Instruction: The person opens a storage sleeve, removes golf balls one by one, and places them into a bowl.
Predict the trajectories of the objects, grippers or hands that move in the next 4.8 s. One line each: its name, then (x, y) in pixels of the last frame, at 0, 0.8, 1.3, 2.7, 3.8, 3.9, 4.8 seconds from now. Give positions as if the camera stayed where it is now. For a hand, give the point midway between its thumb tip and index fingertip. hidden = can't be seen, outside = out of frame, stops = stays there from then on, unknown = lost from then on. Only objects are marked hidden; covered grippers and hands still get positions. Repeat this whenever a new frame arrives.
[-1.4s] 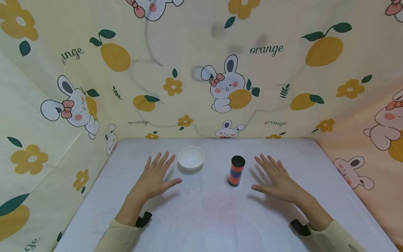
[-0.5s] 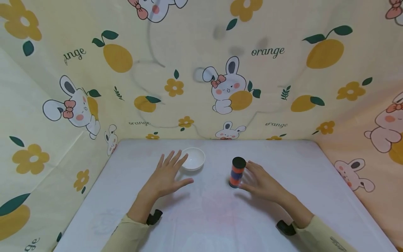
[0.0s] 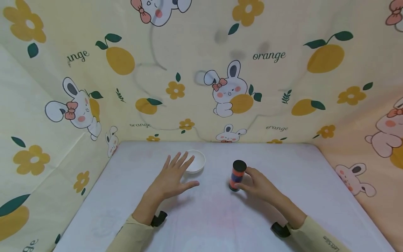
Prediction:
clear plastic storage tube: (237, 177) (233, 177) (233, 178) (231, 185) (229, 190) (229, 190) (232, 187)
black round cap: (239, 166) (231, 166) (226, 170) (216, 180) (212, 187) (212, 188) (214, 183)
orange golf ball: (238, 173) (232, 173) (230, 176) (223, 183) (220, 188) (219, 189) (222, 184)
blue golf ball: (237, 178) (233, 179) (234, 180) (232, 185) (229, 190) (229, 190) (232, 187)
orange golf ball: (234, 184) (234, 185) (239, 183) (240, 188) (239, 191) (239, 191) (242, 190)
right hand: (239, 178) (235, 180) (234, 180) (232, 186) (232, 192) (231, 192) (235, 190)

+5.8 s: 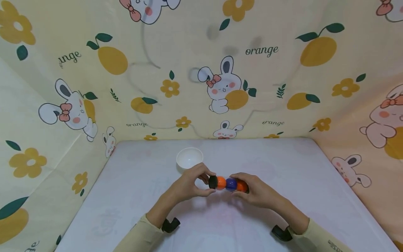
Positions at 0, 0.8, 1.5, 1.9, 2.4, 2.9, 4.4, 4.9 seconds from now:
black round cap: (213, 182) (212, 182) (212, 182) (209, 179) (204, 179) (199, 185) (189, 197) (190, 199)
left hand: (218, 184) (217, 184) (216, 184) (213, 181) (209, 181) (203, 186) (192, 196) (194, 196)

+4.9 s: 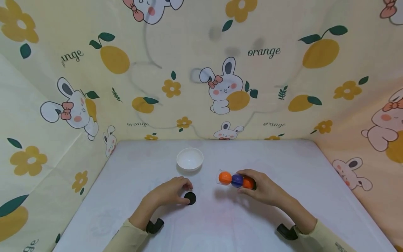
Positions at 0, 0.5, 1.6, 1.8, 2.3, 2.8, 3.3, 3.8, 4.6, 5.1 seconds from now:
orange golf ball: (225, 178) (222, 180) (220, 179) (220, 179) (218, 178) (215, 177) (213, 178) (211, 178) (205, 174) (197, 168)
blue golf ball: (237, 181) (235, 180) (233, 179) (232, 179) (232, 177) (228, 176) stops
orange golf ball: (247, 183) (246, 182) (245, 180) (245, 179) (244, 178) (242, 176) (239, 177) (238, 177) (246, 179) (246, 179)
left hand: (194, 196) (207, 181) (217, 179) (217, 179) (216, 178) (217, 178) (217, 178) (215, 178) (209, 175) (201, 170)

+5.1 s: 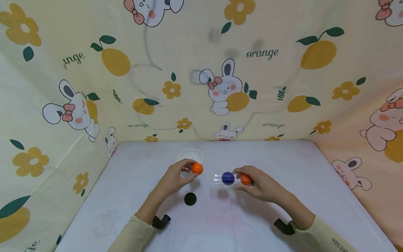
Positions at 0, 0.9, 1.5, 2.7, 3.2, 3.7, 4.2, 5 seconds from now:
orange golf ball: (197, 169) (192, 163) (192, 164) (189, 161) stops
blue golf ball: (228, 178) (236, 179) (236, 180) (234, 180) (233, 181) (232, 183) (231, 184) (222, 184)
orange golf ball: (246, 179) (248, 181) (248, 181) (246, 181) (245, 182) (244, 184) (243, 185) (235, 184)
left hand: (201, 170) (196, 164) (194, 163) (208, 173) (215, 179) (216, 182) stops

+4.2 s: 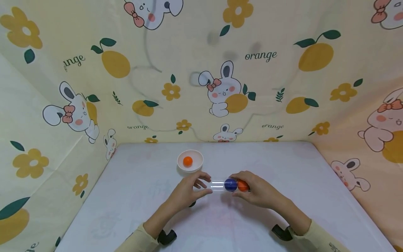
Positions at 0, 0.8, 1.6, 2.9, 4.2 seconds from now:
blue golf ball: (230, 185) (222, 185) (213, 185) (210, 181) (196, 165)
orange golf ball: (242, 185) (234, 184) (225, 184) stops
left hand: (216, 184) (216, 186) (216, 185) (214, 182) (199, 166)

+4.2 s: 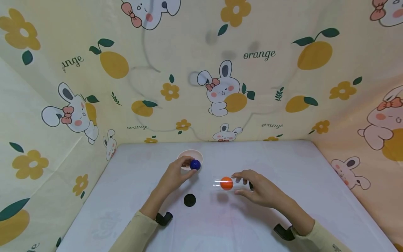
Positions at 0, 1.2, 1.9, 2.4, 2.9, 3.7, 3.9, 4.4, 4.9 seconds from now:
orange golf ball: (227, 183) (225, 184) (224, 184) (222, 185) (222, 184) (214, 185) (211, 185) (210, 184) (208, 183)
left hand: (199, 166) (196, 168) (205, 178) (211, 185) (213, 185) (214, 186) (214, 186) (213, 185) (211, 184)

